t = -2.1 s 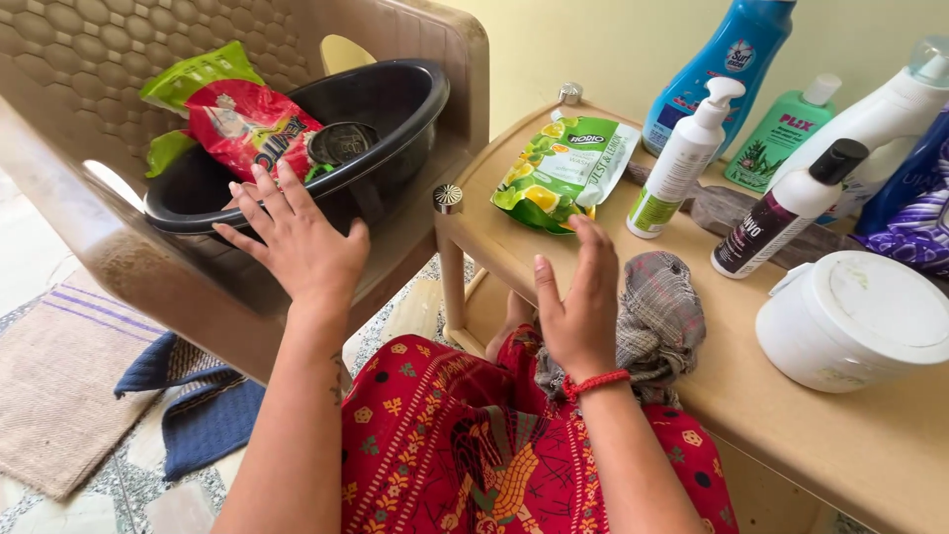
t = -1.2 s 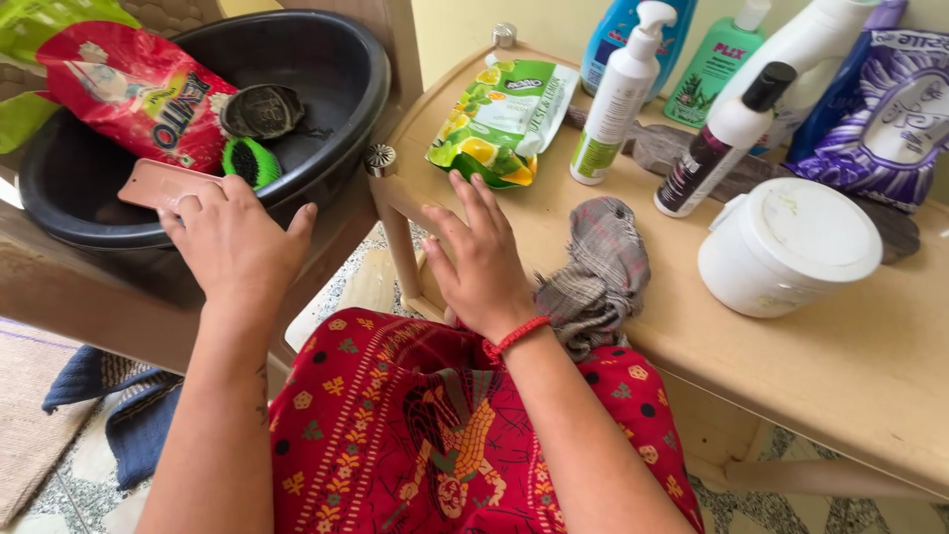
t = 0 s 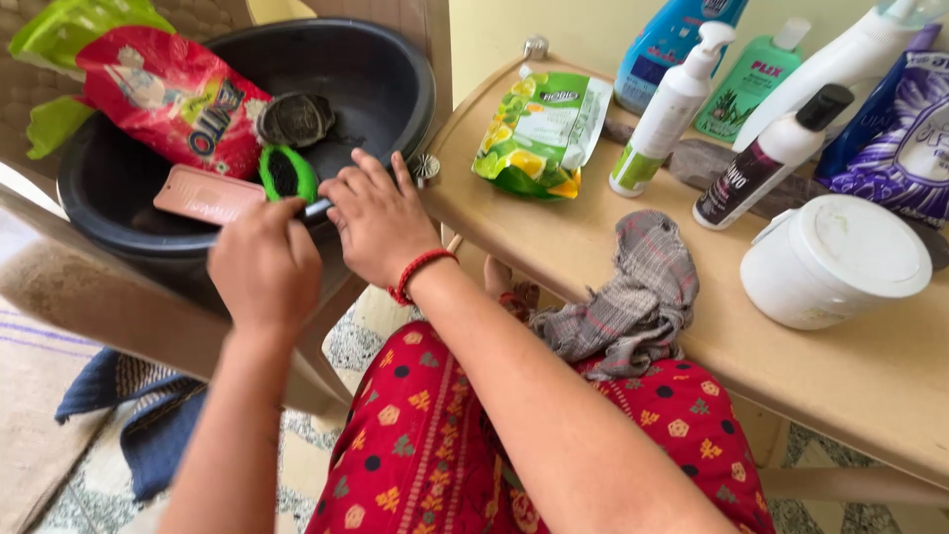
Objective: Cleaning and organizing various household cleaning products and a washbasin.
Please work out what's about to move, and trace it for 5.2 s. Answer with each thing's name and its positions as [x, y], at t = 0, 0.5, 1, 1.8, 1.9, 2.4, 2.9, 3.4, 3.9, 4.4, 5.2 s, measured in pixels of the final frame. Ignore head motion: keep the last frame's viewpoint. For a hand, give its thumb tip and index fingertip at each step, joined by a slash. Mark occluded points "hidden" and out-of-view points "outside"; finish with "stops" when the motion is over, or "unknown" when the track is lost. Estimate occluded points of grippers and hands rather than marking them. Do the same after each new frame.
pink scrub brush with yellow bristles: [211, 196] [211, 196] [211, 196] [183, 179] [184, 178] [240, 134] [224, 147] [413, 144] [625, 236] [650, 224] [697, 241]
left hand: [290, 226]/[292, 194] [297, 200]/[271, 167] [301, 215]/[283, 222] [259, 193]/[257, 160] [261, 191]/[254, 161] [262, 140]/[228, 127] [135, 128]/[164, 132] [330, 91]/[356, 101] [545, 200]/[550, 214] [523, 204]/[534, 217] [563, 202]/[575, 221]
right hand: [335, 215]/[326, 185] [341, 207]/[327, 188] [337, 206]/[325, 186] [337, 206]/[323, 185] [341, 205]/[325, 185] [341, 206]/[328, 187] [322, 230]/[325, 167] [446, 220]/[470, 122] [624, 251]/[639, 239] [685, 232]/[660, 235] [724, 237]/[694, 261]

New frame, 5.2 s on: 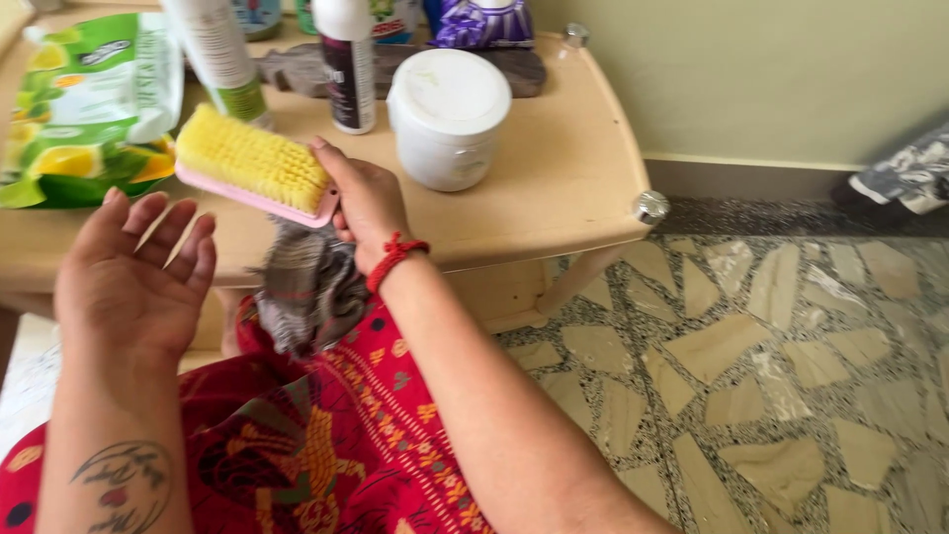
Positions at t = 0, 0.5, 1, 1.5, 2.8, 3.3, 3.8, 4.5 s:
pink scrub brush with yellow bristles: [255, 165] [353, 146] [450, 87] [473, 82] [461, 92] stops
left hand: [106, 191]/[153, 203] [215, 173]/[254, 182] [219, 177]/[259, 187] [200, 174]/[249, 185] outside outside outside outside
right hand: [318, 142]/[318, 177] [406, 124]/[401, 154] [488, 104]/[459, 123] [447, 113]/[450, 135] [133, 231]/[144, 232] [116, 220]/[120, 242] [126, 226]/[125, 246] [114, 223]/[114, 247]

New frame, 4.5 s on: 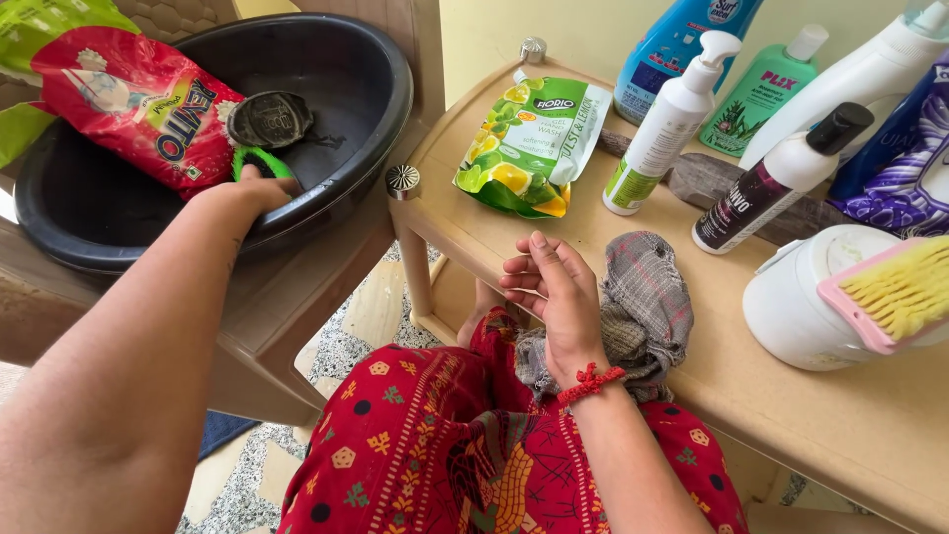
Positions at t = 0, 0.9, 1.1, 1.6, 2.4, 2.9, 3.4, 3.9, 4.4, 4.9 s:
green and black scrub brush: [264, 165] [264, 175] [258, 171] [260, 167] [261, 166] [272, 169] [276, 159] [286, 154] [304, 144] [338, 126]
left hand: [299, 212]/[301, 186] [292, 202]/[263, 173] [300, 204]/[276, 180] [297, 207]/[299, 190] [280, 202]/[274, 187] [285, 195]/[248, 177] [271, 188]/[253, 166] [308, 194]/[289, 152] unknown
right hand: [543, 240]/[521, 250] [541, 244]/[521, 254] [539, 245]/[519, 255] [542, 245]/[523, 254] [542, 241]/[523, 250] [545, 231]/[528, 243] [553, 230]/[533, 241] [560, 232]/[540, 245] [580, 224]/[554, 236] [607, 230]/[577, 236]

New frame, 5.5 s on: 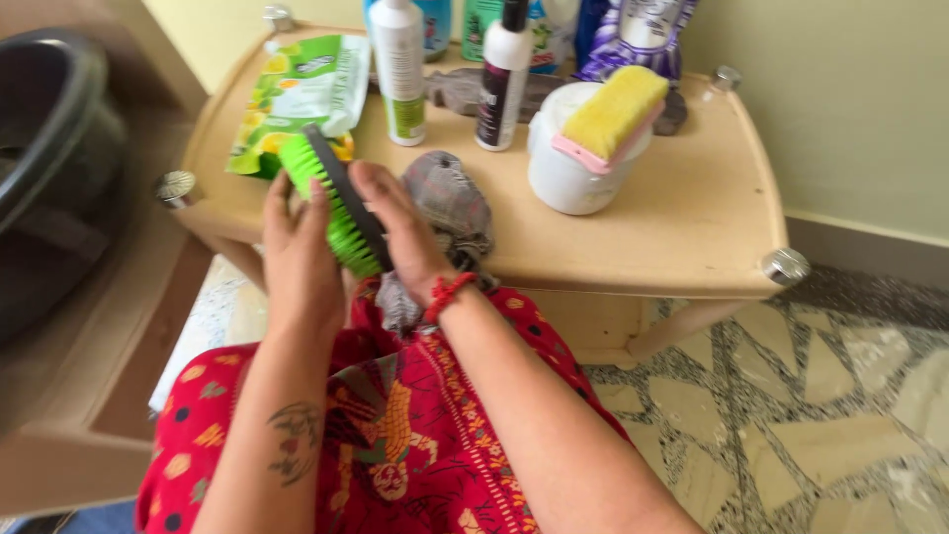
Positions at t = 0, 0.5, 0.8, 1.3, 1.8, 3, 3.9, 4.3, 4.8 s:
green and black scrub brush: [335, 202] [370, 171] [461, 118] [489, 205] [409, 204] [467, 196] stops
grey checked cloth: [445, 223] [445, 223] [445, 223] [445, 223] [392, 266] [377, 197] [336, 192] [349, 206] [360, 223]
left hand: [311, 184]/[297, 163] [296, 185]/[321, 162] [326, 189]/[363, 175] [364, 211]/[383, 206] [348, 219]/[363, 214] [313, 208]/[352, 210] [296, 200]/[330, 185] [285, 205]/[334, 178] [217, 193]/[280, 157]
right hand: [361, 173]/[342, 171] [363, 191]/[379, 140] [452, 132]/[471, 86] [480, 196]/[490, 198] [414, 190]/[402, 192] [331, 254]/[332, 204] [355, 249]/[343, 199] [376, 240]/[353, 215] [391, 226]/[386, 198]

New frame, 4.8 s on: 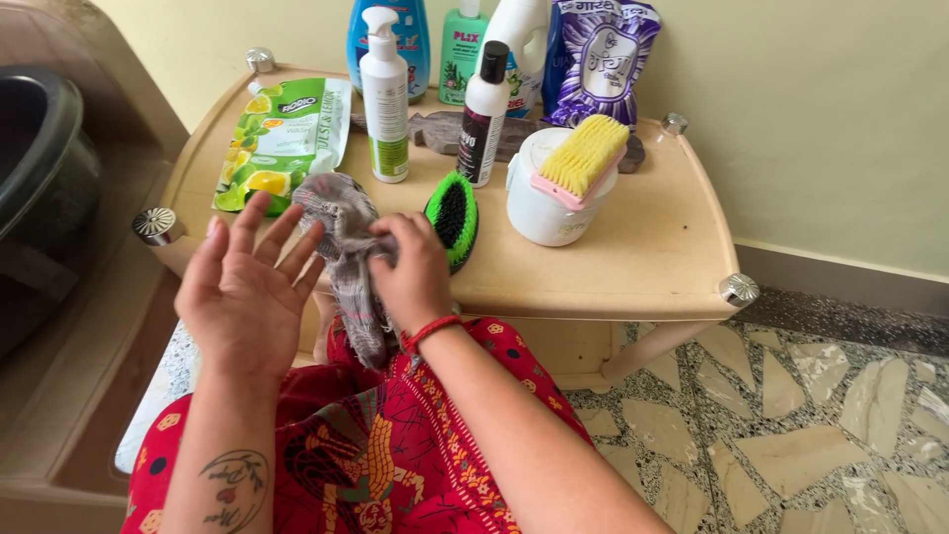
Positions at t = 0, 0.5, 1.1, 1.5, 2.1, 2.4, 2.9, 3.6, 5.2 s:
grey checked cloth: [346, 252] [340, 258] [342, 253] [334, 254] [372, 242] stops
left hand: [212, 227]/[269, 190] [236, 229]/[278, 204] [229, 236]/[208, 230] [102, 236]/outside [10, 306]/outside [7, 282]/outside [29, 296]/outside [23, 314]/outside unknown
right hand: [377, 254]/[372, 227] [365, 257]/[371, 185] [332, 317]/[334, 239] [330, 318]/[327, 247] [296, 315]/[296, 256] [297, 321]/[291, 265] [300, 325]/[294, 268] [300, 326]/[296, 276] [300, 330]/[293, 282]

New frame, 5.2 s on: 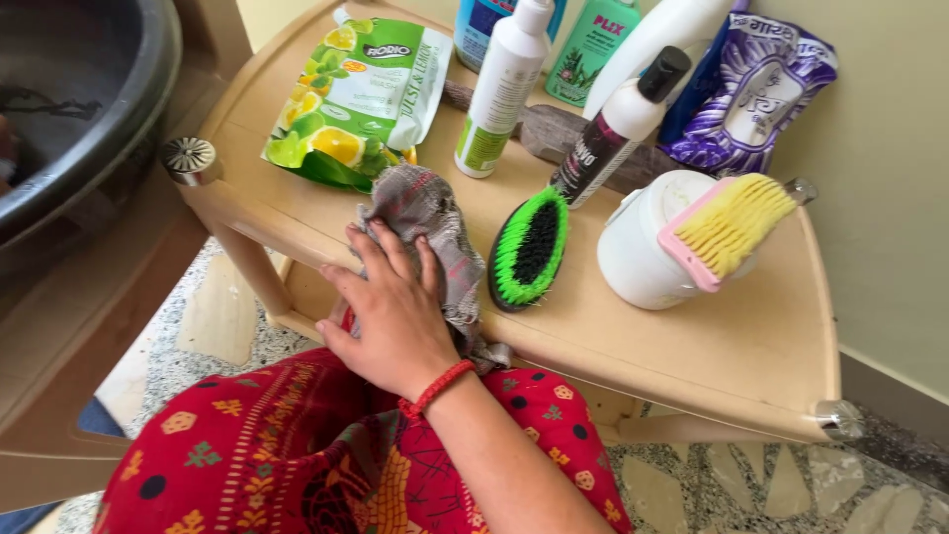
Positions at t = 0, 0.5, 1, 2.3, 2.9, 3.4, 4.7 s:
dark-backed scrub brush with blue and white bristles: hidden hidden [322, 188] [447, 225] [460, 232] [422, 231] [385, 313]
grey checked cloth: [430, 245] [430, 245] [430, 245] [418, 302] [432, 312] [436, 287] [413, 252]
right hand: [324, 328]/[329, 270] [333, 342]/[333, 292] [403, 267]/[415, 218] [429, 272]/[444, 226] [442, 263]/[479, 242] [415, 300]/[466, 219] [448, 266]/[469, 211]

